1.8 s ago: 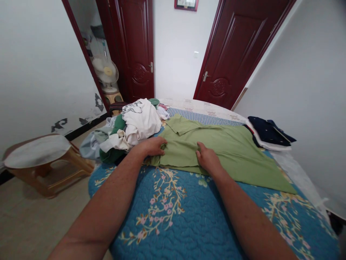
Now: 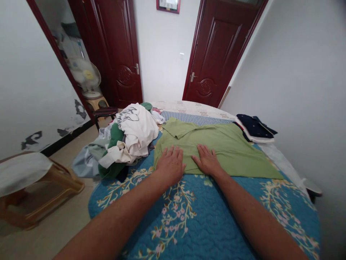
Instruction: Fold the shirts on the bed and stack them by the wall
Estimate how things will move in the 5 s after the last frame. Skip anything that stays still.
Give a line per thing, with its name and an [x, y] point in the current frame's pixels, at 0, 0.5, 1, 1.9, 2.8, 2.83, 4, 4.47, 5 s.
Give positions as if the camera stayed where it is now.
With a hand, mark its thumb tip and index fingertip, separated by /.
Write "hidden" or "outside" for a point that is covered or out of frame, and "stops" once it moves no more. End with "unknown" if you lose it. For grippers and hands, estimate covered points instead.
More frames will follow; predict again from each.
olive green shirt: [215, 145] [208, 142] [213, 144] [211, 149] [203, 149] [203, 149] [209, 150] [207, 152] [200, 155]
left hand: [185, 165]/[184, 150] [194, 155]/[192, 147] [189, 152]/[184, 143] [170, 147]/[165, 143] unknown
right hand: [193, 156]/[198, 146] [194, 154]/[197, 144] [214, 156]/[217, 147] [256, 158]/[257, 153] [257, 159]/[257, 153] [257, 159]/[257, 153] [248, 141]/[245, 138] unknown

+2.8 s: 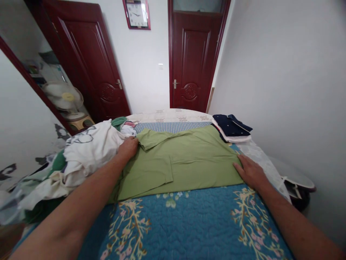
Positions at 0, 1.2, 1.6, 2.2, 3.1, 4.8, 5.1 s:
olive green shirt: [180, 160] [179, 161] [174, 165] [174, 168] [172, 164] [171, 168] [170, 167]
right hand: [235, 163]/[236, 156] [222, 144]/[220, 141] unknown

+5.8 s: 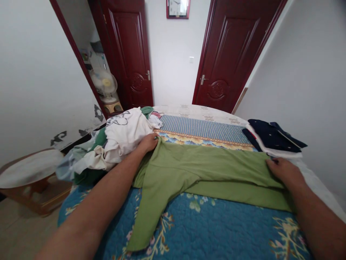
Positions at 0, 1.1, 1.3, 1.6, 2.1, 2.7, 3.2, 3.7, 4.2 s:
olive green shirt: [203, 170] [191, 165] [191, 165] [193, 165] [201, 165] [195, 164] [195, 165] [203, 167] [203, 168]
left hand: [158, 140]/[160, 138] [155, 137]/[153, 139] [155, 138]/[152, 139] [156, 137]/[154, 133] [179, 156]/[173, 146] [173, 150]/[166, 141] [174, 150]/[166, 141] [176, 161]/[174, 148] [181, 170]/[179, 174]
right hand: [267, 160]/[271, 164] [268, 152]/[269, 152] [270, 154]/[271, 154] [267, 153]/[271, 154] [193, 160]/[193, 151] [235, 156]/[240, 150] [270, 159]/[273, 156] [215, 178]/[215, 166] [228, 177]/[224, 175]

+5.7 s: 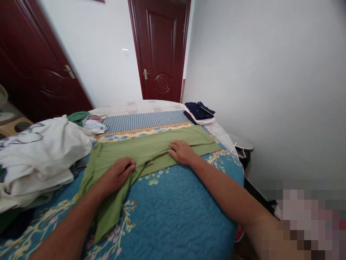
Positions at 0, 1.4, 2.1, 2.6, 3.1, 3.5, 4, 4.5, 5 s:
olive green shirt: [151, 153] [158, 154] [161, 155] [159, 154] [160, 155] [158, 157] stops
left hand: [135, 166]/[134, 169] [121, 216]/[123, 199] [106, 194]/[106, 188] [103, 206]/[115, 183] unknown
right hand: [168, 151]/[168, 146] [191, 140]/[191, 135] [141, 181]/[137, 171] [136, 170]/[139, 170] [129, 181]/[125, 167] [135, 172]/[135, 173] [131, 174]/[128, 166] [130, 178]/[126, 176] [156, 183]/[150, 183]

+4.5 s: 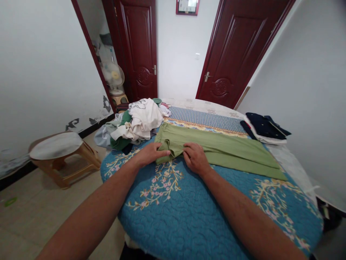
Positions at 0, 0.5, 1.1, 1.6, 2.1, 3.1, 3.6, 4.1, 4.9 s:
olive green shirt: [212, 147] [211, 149] [213, 146] [215, 146] [218, 147] [220, 149] [213, 148] [213, 148] [205, 145]
left hand: [170, 155]/[170, 154] [159, 173]/[165, 173] [164, 139]/[166, 140] [168, 137]/[168, 133] [165, 136]/[167, 133] [164, 136]/[165, 134] [172, 132]/[170, 132] [170, 130]/[170, 129] [186, 140]/[182, 133]
right hand: [184, 153]/[181, 151] [202, 169]/[196, 165] [202, 143]/[202, 149] [199, 138]/[199, 133] [201, 137]/[204, 131] [203, 139]/[202, 137] [189, 143]/[188, 138] [189, 143]/[188, 137] [190, 141]/[194, 134]

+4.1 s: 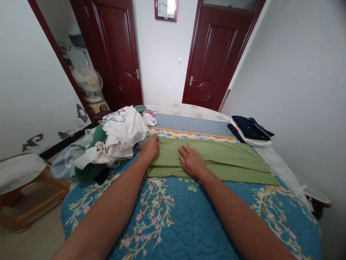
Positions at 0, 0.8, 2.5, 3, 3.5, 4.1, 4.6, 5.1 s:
olive green shirt: [206, 160] [197, 157] [193, 157] [194, 157] [187, 155] stops
left hand: [158, 143]/[158, 142] [176, 154]/[171, 144] [186, 167]/[187, 157] [186, 167]/[187, 157] unknown
right hand: [180, 157]/[178, 149] [181, 154]/[184, 145] [264, 161]/[266, 166] [261, 159]/[258, 161] [240, 151]/[238, 150] [209, 155]/[208, 153] [204, 164]/[204, 163] [207, 170]/[207, 173]

